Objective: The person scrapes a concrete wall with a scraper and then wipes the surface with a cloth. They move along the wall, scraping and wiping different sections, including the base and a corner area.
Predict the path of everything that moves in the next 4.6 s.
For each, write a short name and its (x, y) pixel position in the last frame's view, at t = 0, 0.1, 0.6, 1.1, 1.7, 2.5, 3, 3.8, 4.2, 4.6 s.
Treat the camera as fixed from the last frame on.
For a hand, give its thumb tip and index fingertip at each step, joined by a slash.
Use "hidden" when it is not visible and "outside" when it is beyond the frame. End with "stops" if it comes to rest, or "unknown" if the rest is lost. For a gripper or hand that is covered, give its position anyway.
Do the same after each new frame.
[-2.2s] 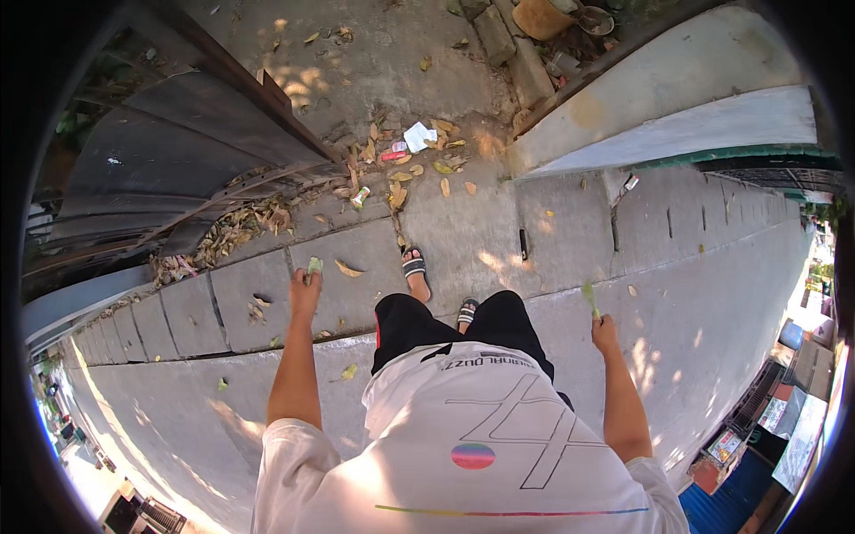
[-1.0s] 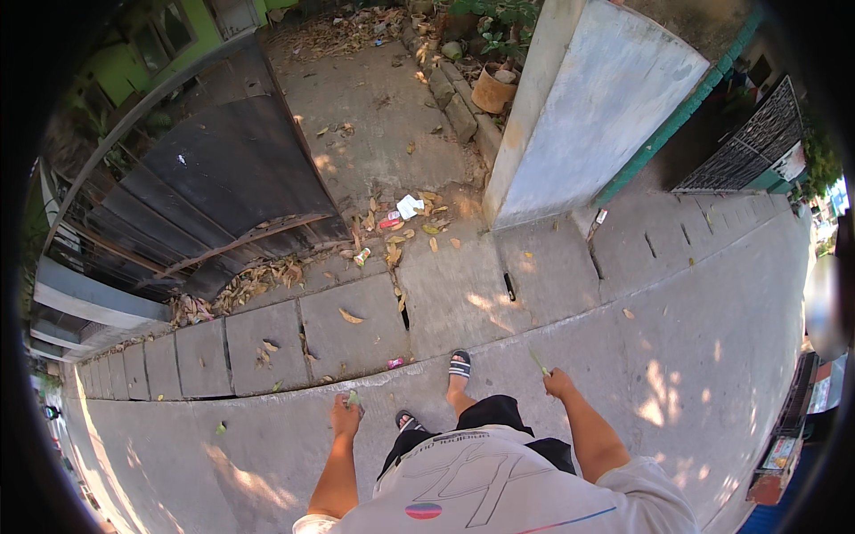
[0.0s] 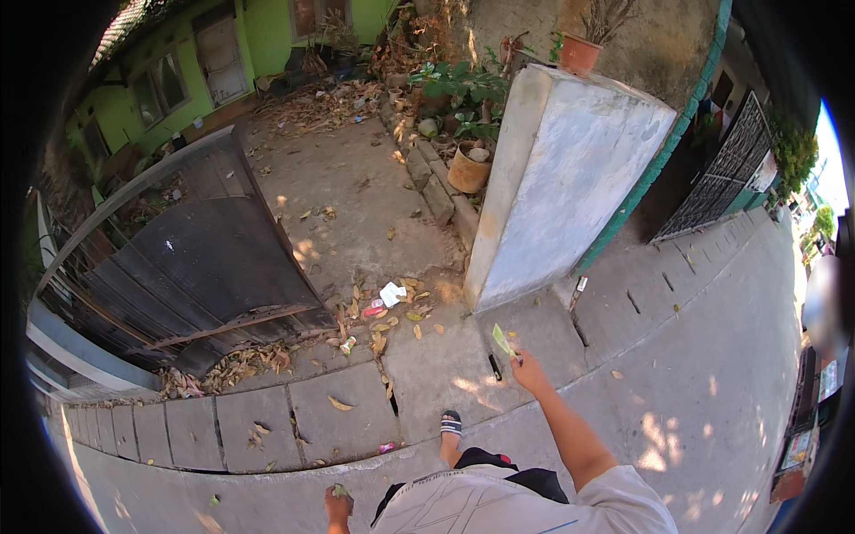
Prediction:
green paint-stained scraper: (505, 343) (503, 312) (547, 132) (551, 131) (547, 153) (539, 151) (544, 148) (554, 139) (552, 148) (552, 150)
dark scraper with green flecks: (341, 493) (329, 470) (349, 429) (343, 329) (347, 354) (365, 326) (359, 331) (378, 356) (390, 388) (408, 400)
left hand: (340, 493)/(332, 486) (329, 470)/(320, 460) (350, 431)/(344, 422) (343, 335)/(340, 327) (349, 356)/(344, 349) (367, 329)/(362, 320) (359, 335)/(354, 326) (381, 360)/(372, 353) (395, 390)/(386, 385) (412, 402)/(400, 396)
right hand: (512, 359)/(517, 353) (511, 328)/(516, 321) (560, 154)/(563, 143) (557, 157)/(563, 144) (542, 183)/(550, 166) (535, 179)/(542, 161) (538, 178)/(545, 159) (552, 172)/(554, 155) (553, 176)/(555, 160) (554, 178)/(555, 161)

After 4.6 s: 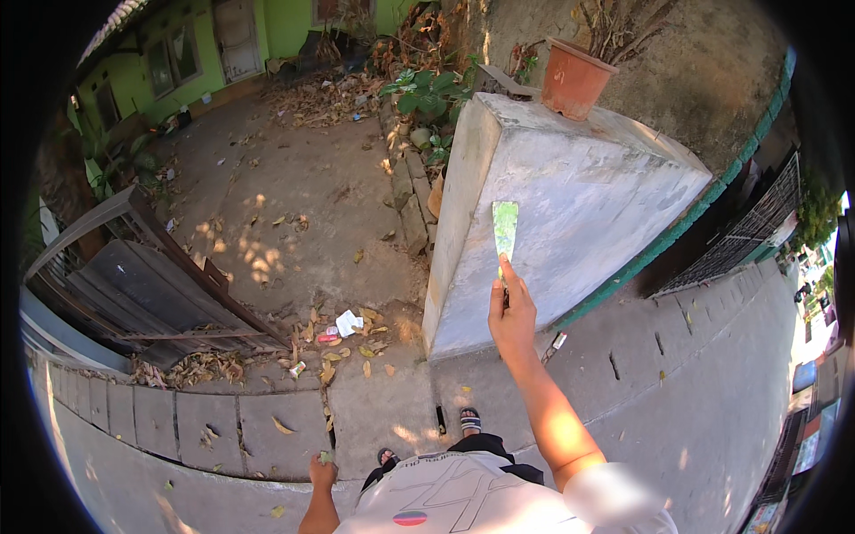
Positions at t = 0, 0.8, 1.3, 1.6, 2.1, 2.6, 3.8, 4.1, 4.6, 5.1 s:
green paint-stained scraper: (505, 236) (500, 209) (502, 227) (500, 227) (507, 196) (498, 219) (517, 212) (520, 205) (536, 215) (537, 209)
dark scraper with green flecks: (325, 458) (357, 443) (342, 442) (339, 438) (343, 454) (343, 453) (349, 445) (347, 451) (352, 442) (349, 441)
left hand: (327, 462)/(318, 452) (361, 447)/(349, 439) (346, 448)/(335, 440) (343, 444)/(332, 436) (347, 457)/(335, 449) (350, 454)/(340, 447) (354, 452)/(344, 444) (354, 454)/(344, 446) (354, 446)/(344, 438) (355, 446)/(345, 437)
right hand: (499, 281)/(505, 254) (498, 264)/(503, 234) (495, 272)/(503, 241) (493, 274)/(501, 242) (500, 257)/(507, 226) (506, 272)/(511, 239) (513, 265)/(519, 238) (517, 261)/(523, 234) (530, 257)/(538, 229) (534, 258)/(543, 230)

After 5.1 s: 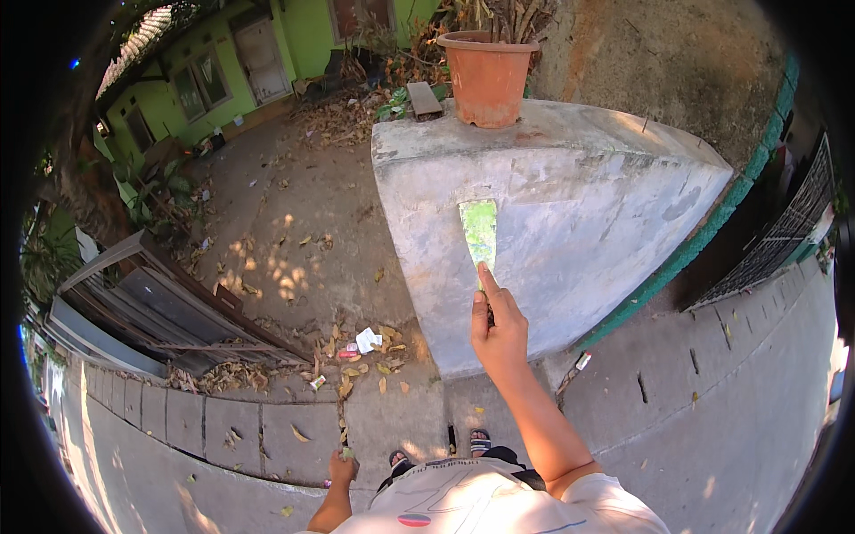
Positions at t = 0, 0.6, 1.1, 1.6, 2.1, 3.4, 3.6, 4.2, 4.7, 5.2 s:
green paint-stained scraper: (481, 240) (480, 251) (466, 220) (448, 254) (440, 253) (447, 241) (461, 231) (528, 210) (537, 186) (549, 410)
dark scraper with green flecks: (346, 454) (354, 450) (349, 454) (351, 453) (349, 453) (343, 461) (355, 450) (361, 470) (374, 481) (391, 524)
left hand: (350, 459)/(343, 450) (356, 455)/(350, 446) (352, 458)/(346, 449) (354, 458)/(348, 449) (351, 457)/(345, 449) (345, 466)/(337, 457) (357, 455)/(350, 446) (366, 474)/(357, 467) (378, 486)/(367, 478) (398, 527)/(389, 522)
right hand: (481, 296)/(485, 264) (483, 297)/(486, 266) (469, 288)/(470, 255) (451, 306)/(451, 278) (443, 302)/(441, 273) (445, 293)/(447, 265) (460, 290)/(464, 262) (513, 266)/(522, 237) (531, 248)/(537, 220) (553, 425)/(560, 418)

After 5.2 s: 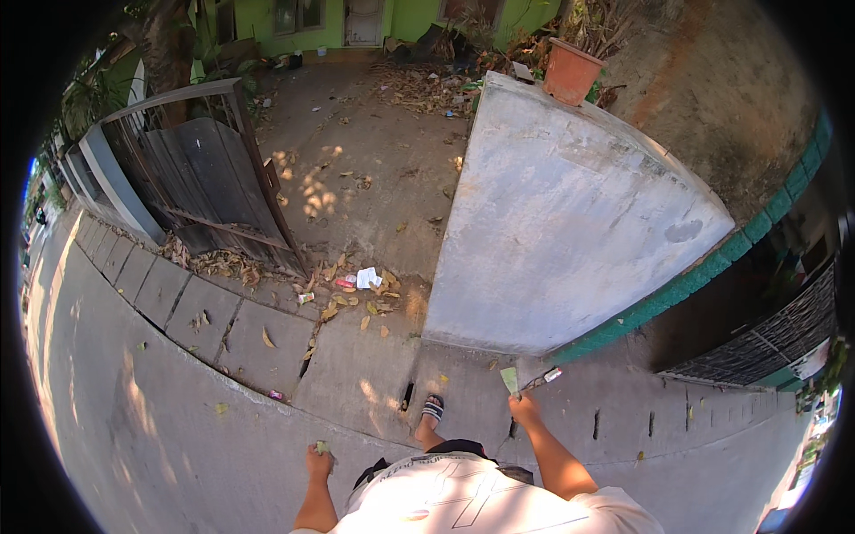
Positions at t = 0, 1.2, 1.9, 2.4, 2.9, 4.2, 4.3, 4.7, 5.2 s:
green paint-stained scraper: (512, 383) (474, 459) (234, 397) (264, 367) (199, 349) (127, 240) (126, 238) (112, 194) (98, 162)
dark scraper with green flecks: (321, 447) (295, 523) outside (214, 504) (137, 435) (91, 332) (91, 330) (102, 331) (93, 296)
left hand: (325, 453)/(318, 445) (299, 526)/(294, 523) outside (210, 501)/(210, 501) (137, 434)/(137, 434) (90, 331)/(91, 332) (90, 331)/(91, 332) (102, 330)/(103, 330) (93, 295)/(93, 297)
right hand: (511, 398)/(519, 396) (484, 466)/(495, 465) (246, 405)/(249, 397) (265, 369)/(274, 364) (202, 349)/(210, 347) (126, 243)/(130, 241) (125, 240)/(129, 239) (110, 199)/(113, 194) (99, 170)/(100, 165)

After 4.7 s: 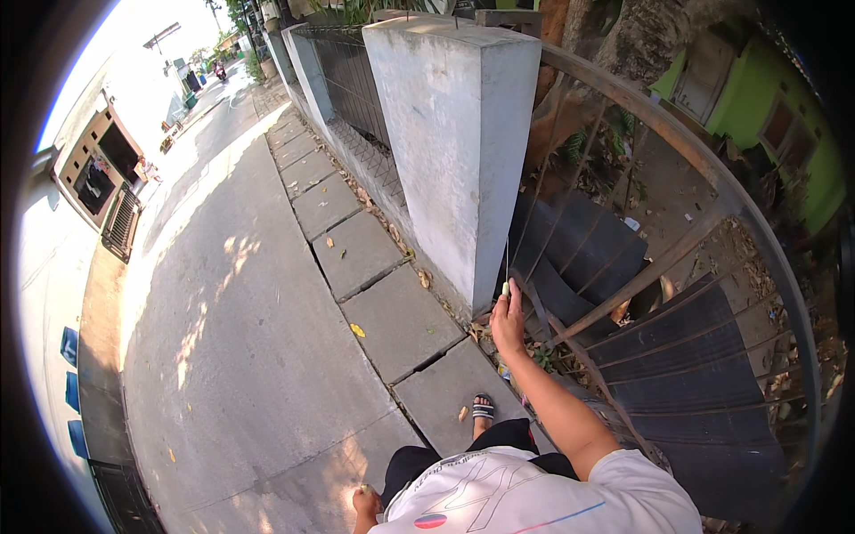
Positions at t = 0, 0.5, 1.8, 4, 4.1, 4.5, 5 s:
green paint-stained scraper: (506, 284) (494, 165) (497, 141) (479, 427) (482, 452) (488, 425) (483, 404)
dark scraper with green flecks: (365, 491) (347, 420) (348, 409) hidden hidden hidden (423, 86)
left hand: (367, 491)/(367, 489) (351, 423)/(346, 418) (347, 412)/(344, 406) unknown
right hand: (500, 296)/(507, 281) (498, 199)/(503, 180) (500, 180)/(502, 160) (474, 432)/(471, 442) (476, 456)/(472, 465) (481, 438)/(486, 442) (488, 415)/(490, 416)

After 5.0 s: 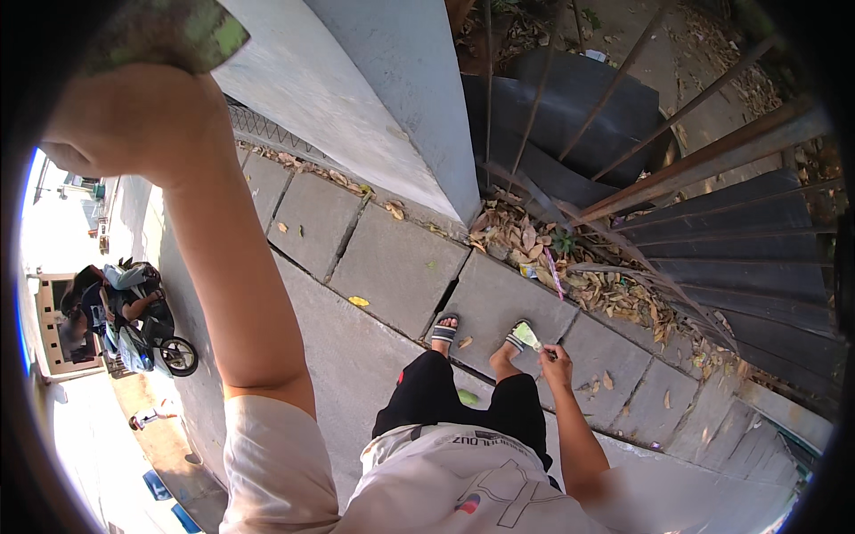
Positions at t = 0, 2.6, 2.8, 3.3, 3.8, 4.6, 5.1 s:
green paint-stained scraper: (532, 339) (491, 206) (489, 203) (481, 220) stops
dark scraper with green flecks: (167, 37) hidden hidden hidden hidden (398, 258) (404, 256)
right hand: (541, 351)/(544, 348) (493, 204)/(493, 210) (495, 201)/(495, 207) (486, 211)/(486, 217) (488, 233)/(489, 231) (488, 230)/(494, 227) (490, 233)/(497, 230)

